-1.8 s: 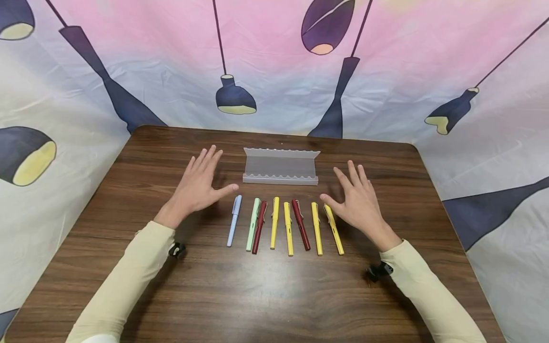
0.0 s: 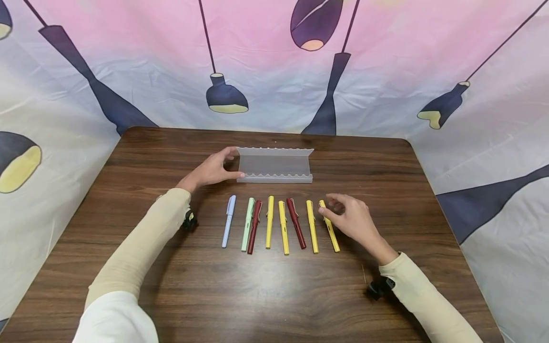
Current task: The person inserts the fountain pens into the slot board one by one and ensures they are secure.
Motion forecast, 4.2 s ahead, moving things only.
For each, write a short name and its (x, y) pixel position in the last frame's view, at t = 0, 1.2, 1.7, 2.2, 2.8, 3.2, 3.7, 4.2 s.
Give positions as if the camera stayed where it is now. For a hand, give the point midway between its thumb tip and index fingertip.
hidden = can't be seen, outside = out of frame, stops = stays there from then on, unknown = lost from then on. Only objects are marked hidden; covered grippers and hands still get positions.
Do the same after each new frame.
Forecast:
yellow fountain pen: (329, 226) (329, 225) (331, 226) (335, 225) (341, 216) (342, 206) (338, 190) (329, 173)
right hand: (316, 204) (313, 209) (314, 211) (317, 215) (325, 205) (328, 196) (330, 181) (326, 164)

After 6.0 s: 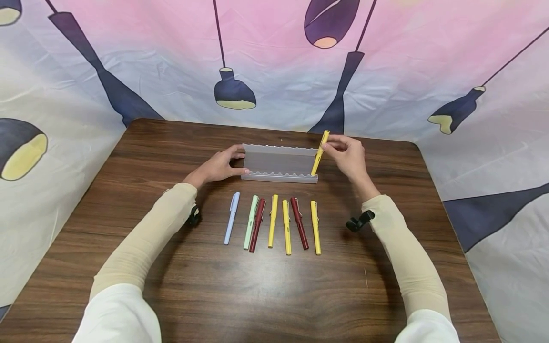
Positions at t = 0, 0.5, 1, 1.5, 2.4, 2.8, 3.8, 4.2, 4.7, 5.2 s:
right hand: (317, 141) (313, 145) (311, 147) (310, 147) (310, 146) (313, 146) (315, 163) (312, 179) (310, 197) (308, 207)

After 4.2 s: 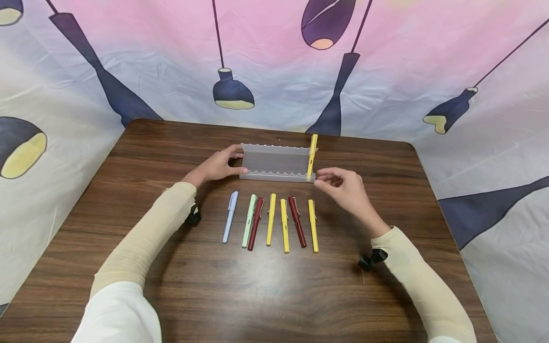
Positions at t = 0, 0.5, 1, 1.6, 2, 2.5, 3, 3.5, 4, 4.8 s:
yellow fountain pen: (313, 226) (313, 226) (313, 226) (313, 225) (314, 225) (319, 225) (323, 224) (323, 214) (325, 199) (318, 174)
right hand: (310, 178) (307, 195) (305, 205) (304, 210) (303, 209) (304, 210) (308, 210) (311, 201) (311, 186) (311, 160)

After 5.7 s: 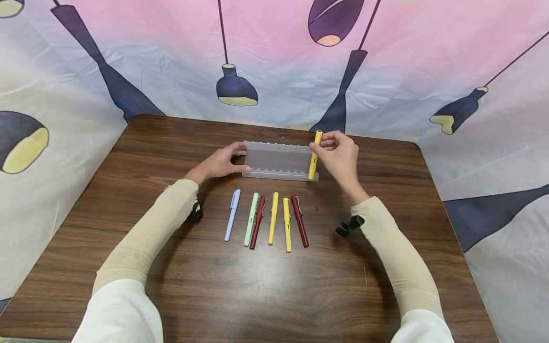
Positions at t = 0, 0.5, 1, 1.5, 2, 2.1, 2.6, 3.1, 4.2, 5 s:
right hand: (309, 142) (307, 138) (304, 142) (303, 145) (304, 144) (303, 144) (303, 144) (307, 142) (300, 175) (290, 199)

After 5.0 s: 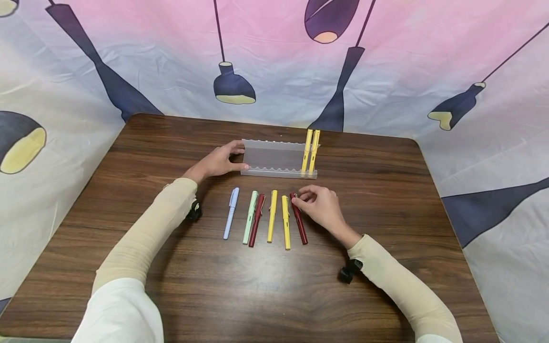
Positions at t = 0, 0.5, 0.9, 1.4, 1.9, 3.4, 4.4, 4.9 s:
dark red fountain pen: (298, 218) (299, 219) (299, 219) (304, 217) (310, 210) (313, 174) (304, 152) (302, 148)
right hand: (289, 197) (287, 201) (286, 204) (291, 204) (296, 197) (304, 161) (300, 139) (298, 135)

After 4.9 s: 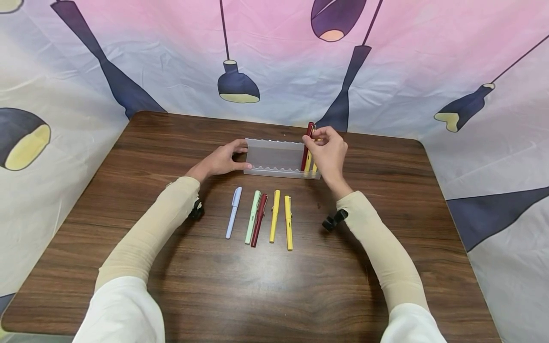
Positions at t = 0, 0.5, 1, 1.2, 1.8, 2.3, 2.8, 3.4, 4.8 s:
right hand: (302, 135) (300, 139) (298, 143) (298, 143) (299, 144) (304, 143) (298, 155) (287, 185) (280, 205)

